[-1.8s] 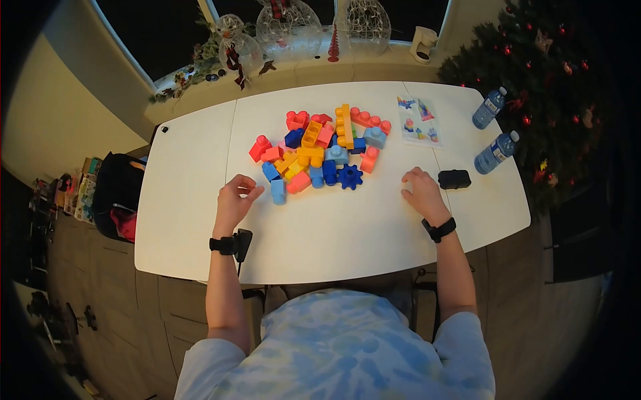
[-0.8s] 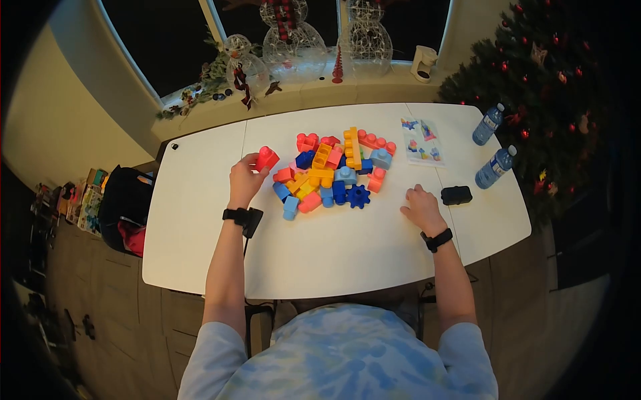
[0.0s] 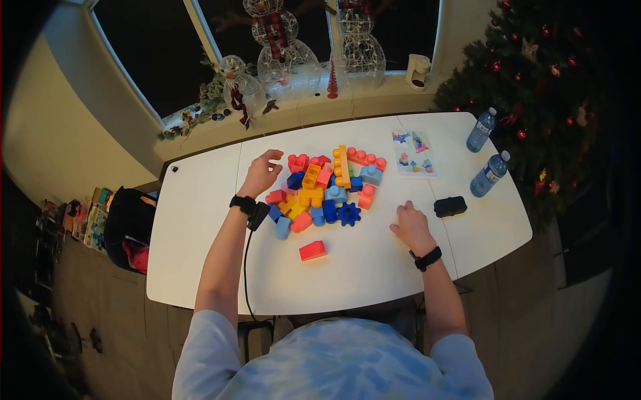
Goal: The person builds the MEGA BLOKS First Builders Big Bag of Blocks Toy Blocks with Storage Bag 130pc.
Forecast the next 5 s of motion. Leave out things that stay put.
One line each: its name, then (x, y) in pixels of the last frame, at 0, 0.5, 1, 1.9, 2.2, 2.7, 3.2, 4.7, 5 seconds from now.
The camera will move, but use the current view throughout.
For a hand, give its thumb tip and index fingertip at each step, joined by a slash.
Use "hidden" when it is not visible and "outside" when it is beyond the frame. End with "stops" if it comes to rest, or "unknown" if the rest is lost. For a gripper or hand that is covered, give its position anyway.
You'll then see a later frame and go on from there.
red two-stud block: (298, 162) (281, 154) (337, 237) (340, 246) stops
red two-stud block: (320, 161) (320, 161) (320, 161) (320, 161) (320, 161) (321, 161) (325, 156) (360, 247) (360, 247)
left hand: (281, 167)/(281, 153) (276, 157)/(275, 147) (329, 246)/(329, 227) (327, 255)/(323, 239) (312, 231)/(302, 196) (320, 156)/(310, 151) (317, 154)/(315, 146) (313, 263)/(307, 238) (306, 263)/(299, 241)
right hand: (392, 225)/(401, 215) (391, 225)/(399, 210) (346, 245)/(345, 218) (341, 253)/(340, 236) (362, 234)/(369, 210) (377, 235)/(379, 222) (377, 229)/(379, 211) (378, 154)/(381, 147) (380, 162)/(380, 152)

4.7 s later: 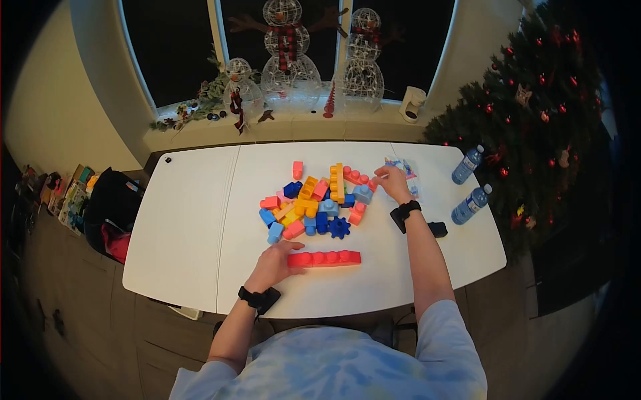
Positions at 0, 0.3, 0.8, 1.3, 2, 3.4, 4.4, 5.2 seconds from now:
long pink four-stud block: (360, 179) (362, 176) (332, 242) (325, 254) (324, 255) (328, 264) stops
long yellow four-stud block: (337, 183) (337, 183) (337, 183) (337, 183) (337, 183) (345, 226) (328, 256) (330, 254)
left hand: (303, 269)/(299, 245) (296, 269)/(292, 247) (305, 268)/(295, 234) (306, 262)/(306, 242) (304, 259)/(305, 243) (340, 239)/(340, 217) (307, 278)/(307, 250) (295, 248)/(292, 227)
right hand: (372, 176)/(375, 170) (371, 183)/(373, 174) (351, 246)/(348, 231) (343, 257)/(339, 244) (339, 258)/(338, 246) (346, 269)/(346, 257) (347, 275)/(346, 248) (350, 276)/(345, 248)

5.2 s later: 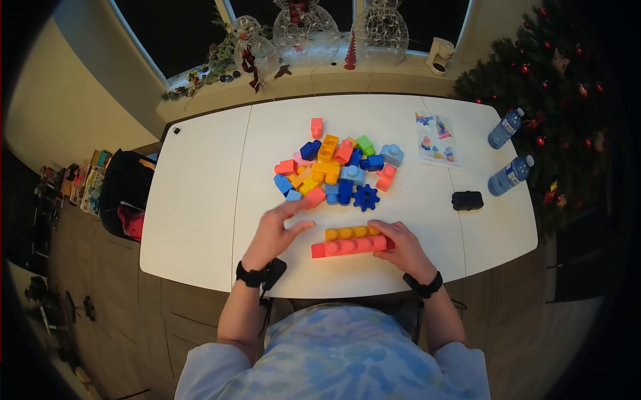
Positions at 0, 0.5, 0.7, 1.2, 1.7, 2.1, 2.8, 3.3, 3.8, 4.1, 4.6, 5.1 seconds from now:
yellow two-stud block: (325, 172) (328, 173) (301, 154) (268, 171) stops
pink one-stud block: (285, 167) (285, 167) (285, 167) (285, 167) (294, 178) (332, 229) (327, 231) stops
pink one-stud block: (344, 151) (344, 151) (344, 151) (344, 151) (344, 151) (344, 151) (344, 151) (344, 151) (346, 150) (343, 214) (342, 225) (343, 228)
left hand: (313, 224)/(309, 198) (323, 183)/(325, 159) (305, 159)/(295, 145) (269, 160)/(262, 152) (297, 185)/(297, 169) (330, 242)/(332, 215) (333, 254)/(330, 223) stops
right hand: (376, 253)/(371, 221) (376, 253)/(371, 220) (376, 252)/(371, 219) (376, 252)/(371, 220) (376, 252)/(371, 219) (376, 251)/(371, 219) (376, 250)/(369, 217) (364, 163)/(359, 145) (344, 164)/(344, 139) (346, 231)/(338, 203) (345, 229)/(338, 213) (345, 225)/(344, 221)

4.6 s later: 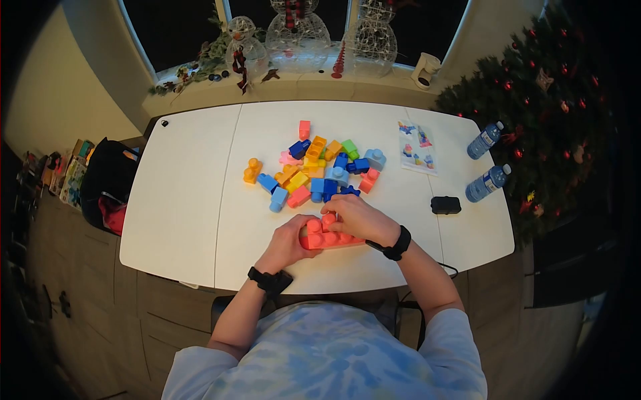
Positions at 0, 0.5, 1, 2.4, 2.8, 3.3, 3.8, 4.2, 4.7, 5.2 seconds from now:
pink one-stud block: (298, 196) (298, 196) (296, 198) (343, 223) stops
pink one-stud block: (304, 129) (304, 129) (304, 129) (304, 129) (304, 129) (315, 118) (359, 214) (358, 221) stops
yellow two-stud block: (316, 149) (316, 149) (316, 149) (316, 149) (316, 149) (316, 149) (316, 149) (316, 149) (316, 149) (329, 162)
right hand: (331, 226)/(325, 210) (331, 222)/(330, 218) (300, 200)/(289, 189) (348, 211)/(342, 204) (320, 122)/(299, 115) (315, 126)/(316, 116) (359, 220)/(357, 203) (357, 218)/(353, 209) (312, 156)/(325, 124) (325, 175)/(330, 154)

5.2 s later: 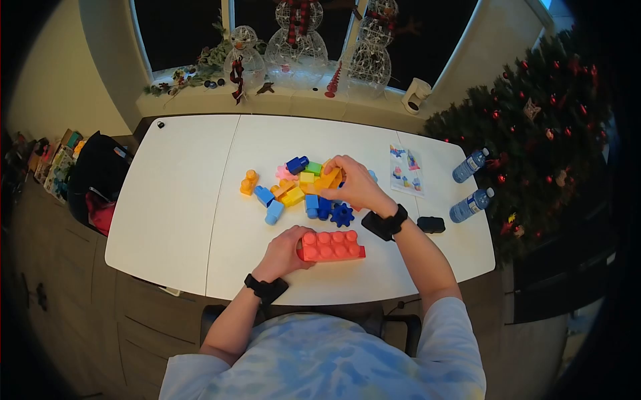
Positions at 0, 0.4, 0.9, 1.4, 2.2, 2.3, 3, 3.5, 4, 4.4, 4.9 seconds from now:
yellow two-stud block: (248, 182) (248, 182) (248, 182) (248, 182) (248, 180) (266, 183) (346, 242) stops
yellow two-stud block: (329, 179) (324, 240) (325, 244) stops
yellow two-stud block: (282, 187) (282, 187) (282, 187) (282, 187) (282, 187) (282, 187) (282, 187) (282, 187) (282, 187) (290, 191) (296, 192)
left hand: (312, 261)/(312, 232) (313, 260)/(311, 232) (313, 260)/(312, 231) (312, 260)/(310, 231) (251, 194)/(250, 169) (269, 195)/(267, 166) (340, 256)/(342, 213) (338, 258)/(338, 214) (278, 194)/(269, 181) (284, 196)/(280, 187) (293, 197)/(288, 189)
right hand: (324, 192)/(330, 172) (325, 253)/(337, 235) (325, 257)/(321, 229) (323, 257)/(320, 229) (327, 258)/(327, 216) (339, 249)/(345, 199) (345, 258)/(349, 224) (342, 255)/(344, 224) (342, 255)/(345, 225) (342, 255)/(345, 225) (343, 204)/(342, 192)

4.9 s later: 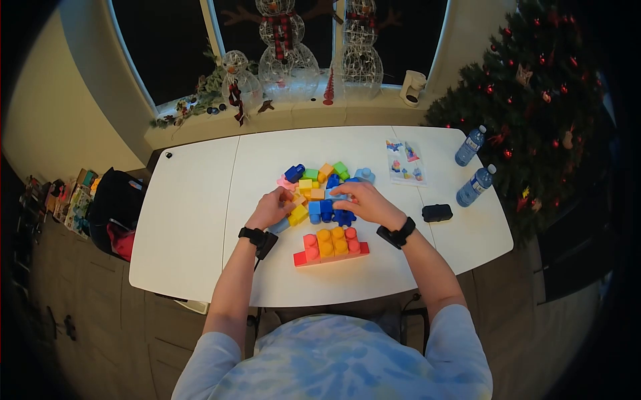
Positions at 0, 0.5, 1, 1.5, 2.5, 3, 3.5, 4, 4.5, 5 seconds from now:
yellow one-stud block: (317, 193) (308, 193) (309, 228) (306, 235) stops
yellow one-stud block: (325, 171) (325, 171) (325, 171) (325, 171) (323, 173) (337, 177) (350, 230) (350, 231) (333, 235) (333, 235)
left hand: (293, 203)/(288, 197) (298, 208)/(294, 190) (322, 263)/(306, 221) (318, 261)/(307, 226) (318, 262)/(307, 232) (322, 260)/(311, 231) unknown
right hand: (335, 203)/(334, 192) (314, 192)/(313, 181) (309, 234)/(304, 219) (310, 241)/(310, 231) (324, 170)/(320, 168) (340, 185)/(331, 164) (354, 233)/(348, 217) (352, 235)/(347, 219) (309, 200)/(305, 192) (301, 201)/(295, 190)

